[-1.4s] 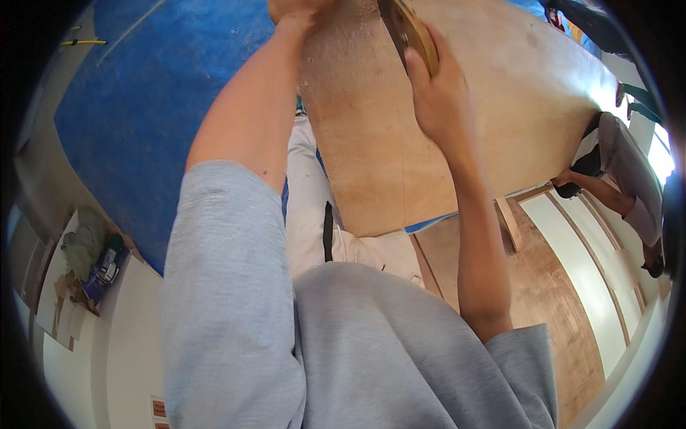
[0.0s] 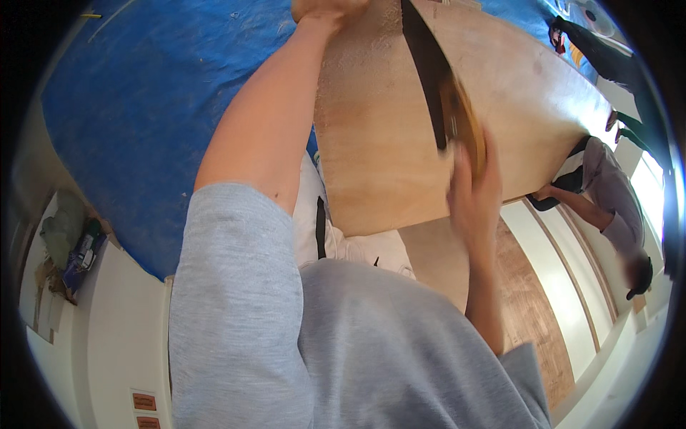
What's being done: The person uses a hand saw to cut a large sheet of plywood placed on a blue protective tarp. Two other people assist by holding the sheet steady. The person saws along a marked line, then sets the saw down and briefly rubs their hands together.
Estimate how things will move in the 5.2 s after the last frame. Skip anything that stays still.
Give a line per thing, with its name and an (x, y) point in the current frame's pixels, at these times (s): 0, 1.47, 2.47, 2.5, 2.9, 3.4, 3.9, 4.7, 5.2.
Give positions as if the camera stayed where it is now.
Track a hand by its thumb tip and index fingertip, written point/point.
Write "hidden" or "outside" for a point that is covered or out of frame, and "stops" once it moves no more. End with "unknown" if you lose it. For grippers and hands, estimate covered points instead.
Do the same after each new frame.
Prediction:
hand saw with wooden handle: (437, 86) (444, 126) outside outside outside outside outside (430, 20) (454, 124)
left hand: outside outside outside/(316, 1) outside/(316, 1) outside outside outside outside outside
right hand: (459, 154)/(476, 125) (458, 205)/(475, 177) (410, 32)/(426, 14) (411, 32)/(427, 13) (415, 27)/(427, 9) (417, 26)/(427, 9) (414, 18)/(421, 7) (456, 75)/(445, 73) (476, 218)/(476, 191)

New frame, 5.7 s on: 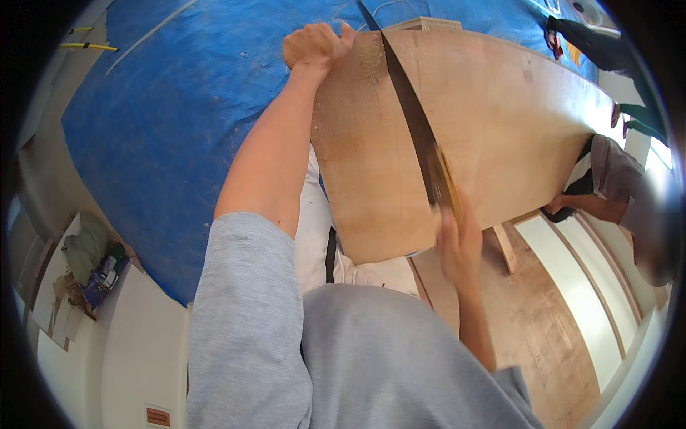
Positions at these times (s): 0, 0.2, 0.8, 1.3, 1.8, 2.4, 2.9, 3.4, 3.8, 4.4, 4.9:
hand saw with wooden handle: (420, 131) (423, 156) (404, 92) (386, 49) (425, 153) (401, 100) (371, 49) (376, 25) (381, 34) (376, 29) (420, 141)
left hand: (345, 26)/(323, 39) (343, 30)/(321, 45) (333, 41)/(327, 57) (349, 36)/(325, 57) (346, 30)/(317, 45) (349, 27)/(323, 37) (344, 32)/(317, 47) (329, 30)/(304, 48) (345, 32)/(318, 48) (352, 29)/(326, 43) (354, 28)/(326, 41)
right hand: (446, 209)/(449, 185) (448, 240)/(452, 219) (439, 170)/(444, 155) (411, 93)/(413, 85) (451, 231)/(451, 206) (427, 168)/(428, 154) (385, 68)/(388, 57) (375, 63)/(376, 54) (385, 54)/(384, 56) (409, 46)/(392, 56) (439, 232)/(449, 212)

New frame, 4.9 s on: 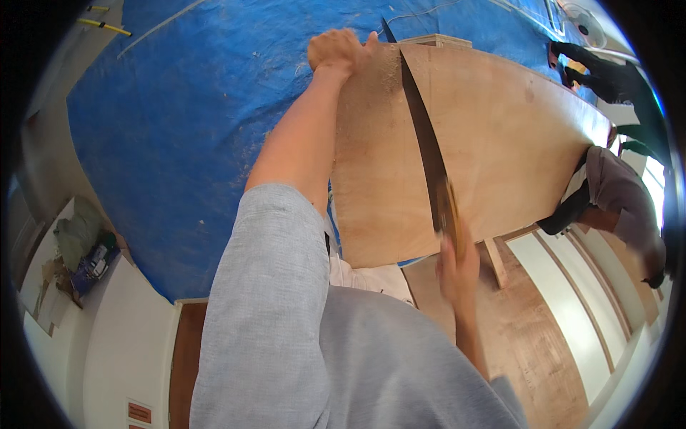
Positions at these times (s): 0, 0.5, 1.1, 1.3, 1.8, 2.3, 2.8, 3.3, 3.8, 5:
hand saw with wooden handle: (429, 148) (401, 46) (404, 53) (423, 134) (407, 62) (407, 87) (440, 181) (437, 186) (409, 77) (413, 78)
right hand: (443, 234)/(452, 216) (410, 87)/(411, 90) (414, 88)/(413, 103) (432, 204)/(441, 188) (416, 95)/(415, 104) (420, 127)/(426, 117) (452, 260)/(459, 240) (448, 270)/(454, 249) (421, 119)/(420, 124) (420, 108)/(417, 117)

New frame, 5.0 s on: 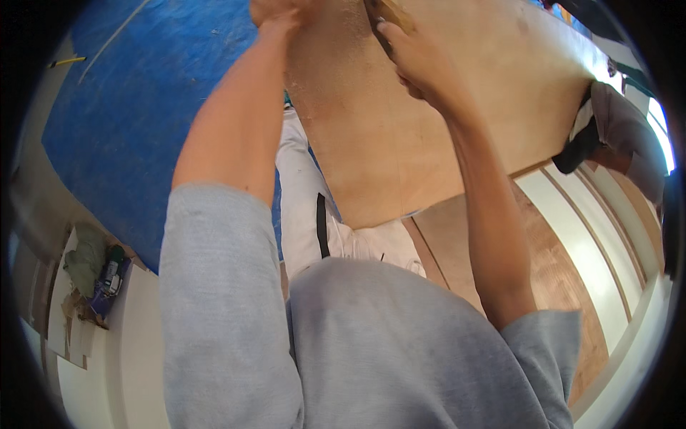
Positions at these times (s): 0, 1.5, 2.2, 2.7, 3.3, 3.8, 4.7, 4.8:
hand saw with wooden handle: (377, 11) (373, 16) (360, 1) outside stops
left hand: outside outside/(287, 2) outside/(269, 7) stops
right hand: (393, 43)/(393, 53) (385, 80)/(396, 55) (360, 49)/(360, 50) (351, 39)/(362, 26) (353, 48)/(363, 40) (352, 45)/(360, 33) stops

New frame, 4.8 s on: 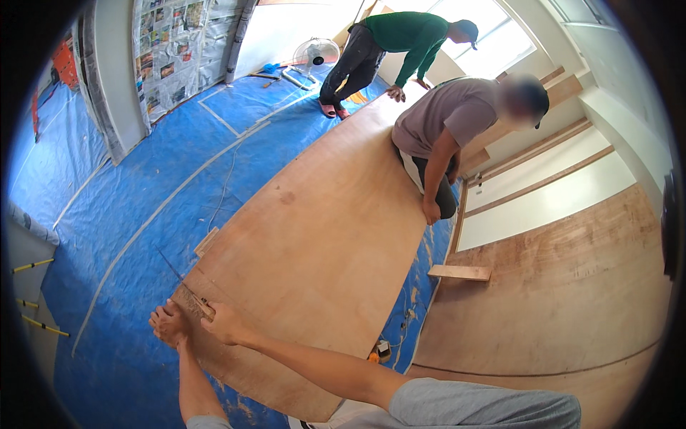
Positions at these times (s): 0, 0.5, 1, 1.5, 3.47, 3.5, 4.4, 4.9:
hand saw with wooden handle: (190, 292) (192, 293) (189, 292) (190, 292) (198, 293) (199, 292) (284, 354) (191, 287)
left hand: (168, 301)/(166, 311) (168, 301)/(165, 312) (167, 302)/(165, 312) (168, 302)/(165, 313) (178, 292)/(172, 299) (178, 292)/(172, 300) (180, 283)/(173, 290) (179, 282)/(175, 294)
right hand: (205, 320)/(211, 307) (204, 320)/(209, 306) (202, 320)/(207, 308) (202, 320)/(206, 308) (219, 304)/(229, 311) (220, 302)/(228, 310) (338, 394)/(332, 375) (207, 305)/(214, 297)

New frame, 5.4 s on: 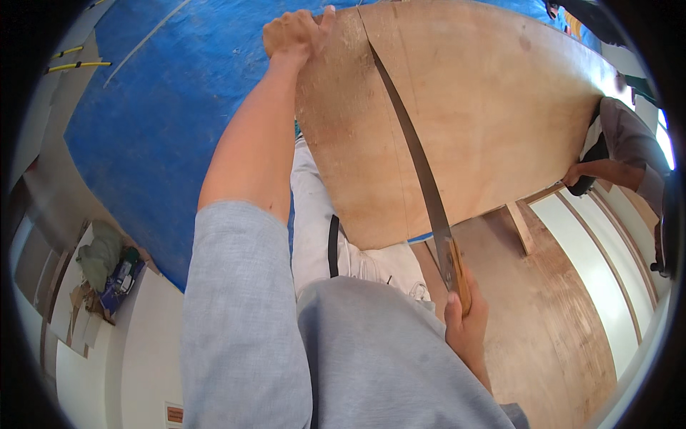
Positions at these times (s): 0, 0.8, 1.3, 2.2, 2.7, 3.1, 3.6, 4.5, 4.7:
hand saw with wooden handle: (431, 193) (411, 147) (366, 24) (400, 97) (381, 67) (416, 170) (374, 63) (362, 46) (364, 44)
right hand: (448, 291)/(458, 260) (427, 209)/(434, 190) (379, 50)/(382, 63) (422, 134)/(429, 127) (396, 102)/(397, 97) (435, 243)/(443, 219) (382, 81)/(384, 74) (370, 85)/(376, 75) (371, 85)/(377, 75)

